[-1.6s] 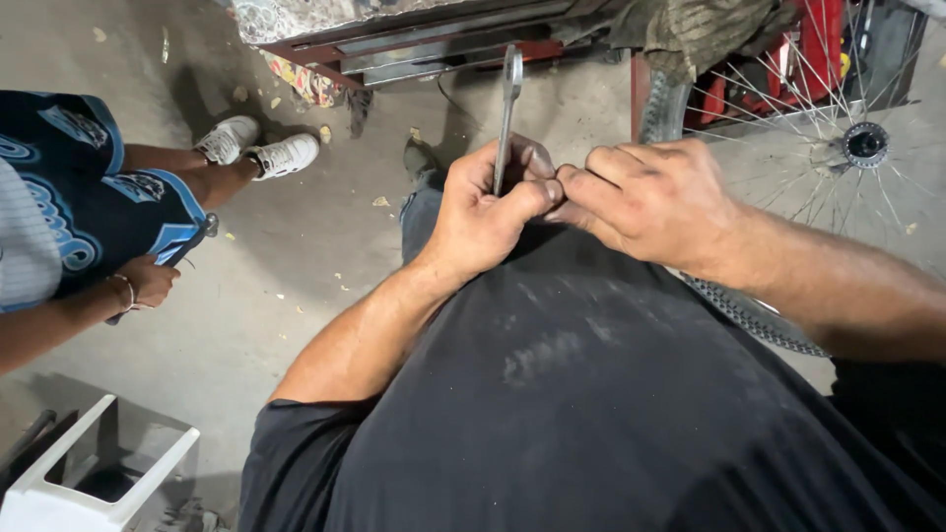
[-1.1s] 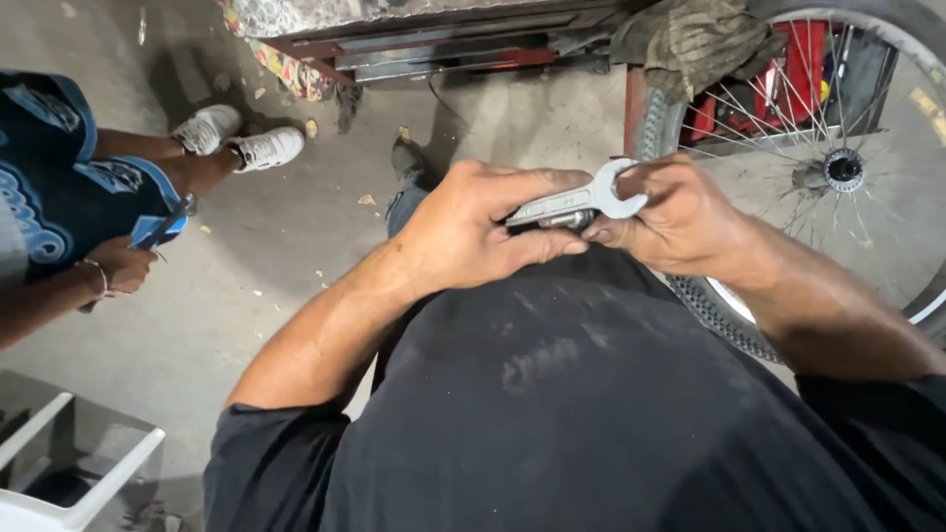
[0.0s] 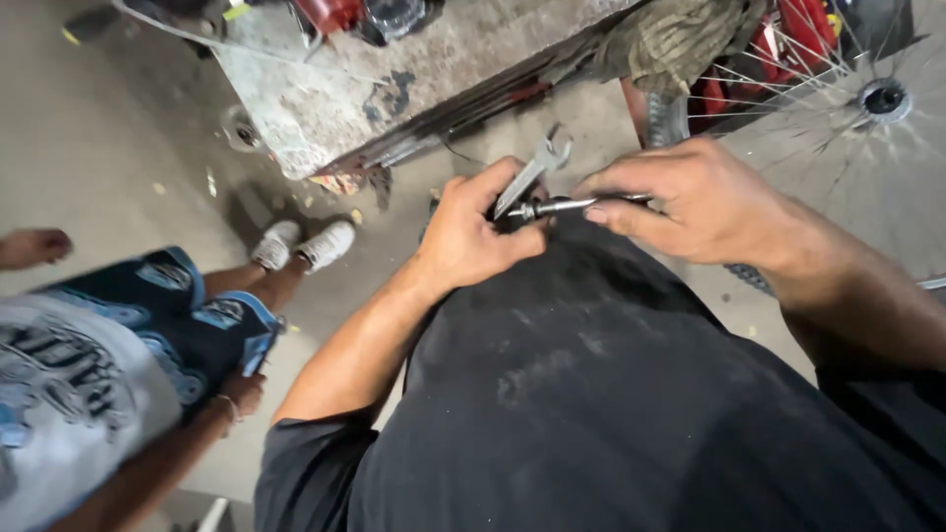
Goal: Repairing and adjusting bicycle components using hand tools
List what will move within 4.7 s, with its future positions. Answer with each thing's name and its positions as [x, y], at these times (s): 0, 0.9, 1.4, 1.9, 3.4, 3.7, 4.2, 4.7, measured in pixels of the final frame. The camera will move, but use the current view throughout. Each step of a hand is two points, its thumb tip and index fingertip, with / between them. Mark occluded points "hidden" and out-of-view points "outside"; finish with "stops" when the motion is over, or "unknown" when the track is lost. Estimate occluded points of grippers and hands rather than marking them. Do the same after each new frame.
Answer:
silver combination wrench: [510, 195] [515, 118] [487, 103] [537, 90] [557, 184] [626, 219] [712, 250] [729, 230]
bicycle hub axle: [573, 204] [600, 84] outside hidden [633, 140] [691, 168] [733, 194] [739, 173]
long dark wrench: hidden hidden hidden hidden [670, 176] [731, 212] [766, 261] [744, 228]
left hand: [549, 226]/[536, 200] [563, 126]/[537, 140] [524, 116]/[506, 141] [578, 96]/[557, 110] [640, 217]/[610, 183] [722, 263]/[696, 180] [747, 247]/[755, 212] [757, 220]/[763, 202]
right hand: [593, 213]/[585, 197] [590, 91]/[582, 90] outside unknown

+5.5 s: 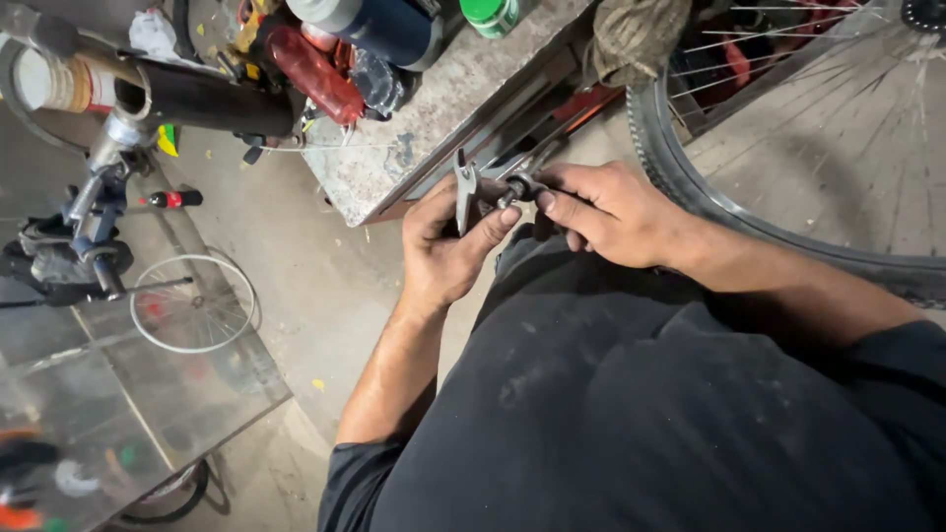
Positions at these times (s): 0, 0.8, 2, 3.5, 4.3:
silver combination wrench: [464, 210] [413, 118] [526, 172] [685, 184] outside
bicycle hub axle: [526, 180] [454, 124] [582, 192] [728, 244] outside
long dark wrench: [591, 217] [519, 212] hidden [700, 363] outside
left hand: [521, 210]/[506, 187] [450, 142]/[443, 121] [542, 205]/[542, 203] [674, 221]/[661, 219] outside
right hand: [538, 190]/[540, 211] [472, 111]/[477, 164] [628, 186]/[572, 229] [728, 268]/[730, 233] outside

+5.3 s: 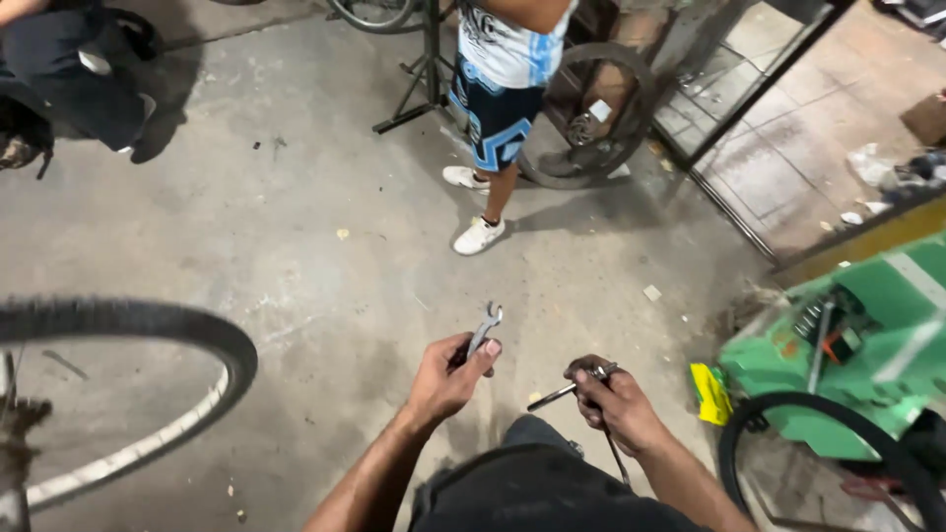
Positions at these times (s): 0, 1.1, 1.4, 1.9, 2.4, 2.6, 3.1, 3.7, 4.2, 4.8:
silver combination wrench: [477, 338] [361, 34] [363, 16] [383, 18] outside outside [424, 33] [429, 1] outside outside
bicycle hub axle: [571, 389] [441, 62] [446, 51] [450, 43] [431, 54] [437, 79] [419, 42] [425, 14] [433, 8] [437, 3]
long dark wrench: [610, 440] [456, 83] [455, 70] [452, 54] [449, 84] [447, 94] hidden hidden [428, 24] hidden
ball-peen hammer: hidden hidden hidden hidden hidden hidden hidden hidden [311, 43] [332, 51]
left hand: [494, 342]/[484, 372] [371, 33]/[368, 53] [372, 14]/[368, 35] [386, 14]/[386, 36] outside outside outside outside [338, 31]/[325, 54] [343, 47]/[331, 67]
right hand: [575, 372]/[568, 377] [442, 58]/[440, 63] [448, 48]/[445, 51] [462, 26]/[450, 46] [432, 41]/[428, 50] [448, 59]/[444, 71] [424, 27]/[413, 37] outside/[419, 12] outside/[424, 7] outside

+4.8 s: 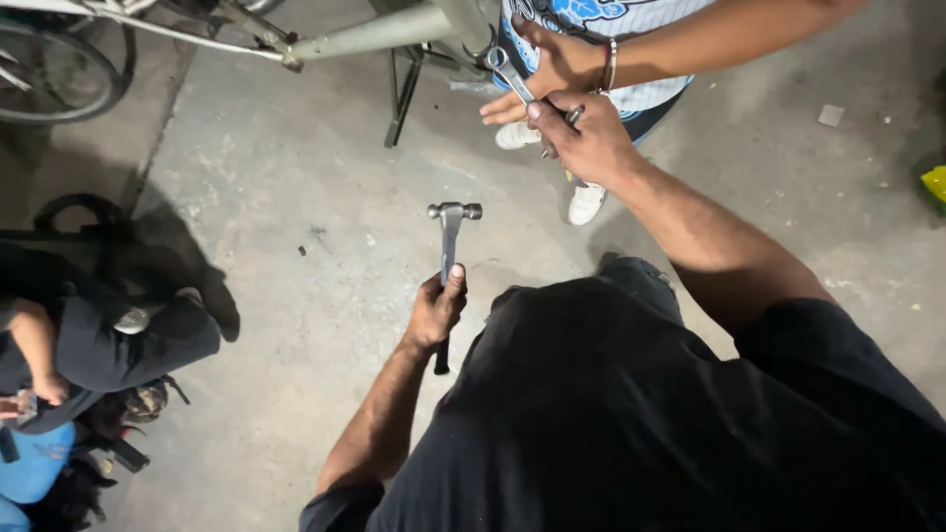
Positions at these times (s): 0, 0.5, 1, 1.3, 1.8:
silver combination wrench: [529, 99] [522, 91] [531, 155] [582, 218] [664, 208]
bicycle hub axle: [563, 130] [561, 119] [562, 162] [609, 228] [674, 218]
ball-peen hammer: [448, 278] [455, 210] [403, 213] [405, 313] [454, 449]
left hand: [459, 266]/[459, 294] [464, 220]/[465, 231] [427, 227]/[420, 237] [407, 307]/[412, 326] [448, 435]/[468, 451]
right hand: [529, 107]/[530, 126] [527, 104]/[527, 118] [541, 175]/[547, 189] [578, 210]/[580, 224] [649, 204]/[651, 220]

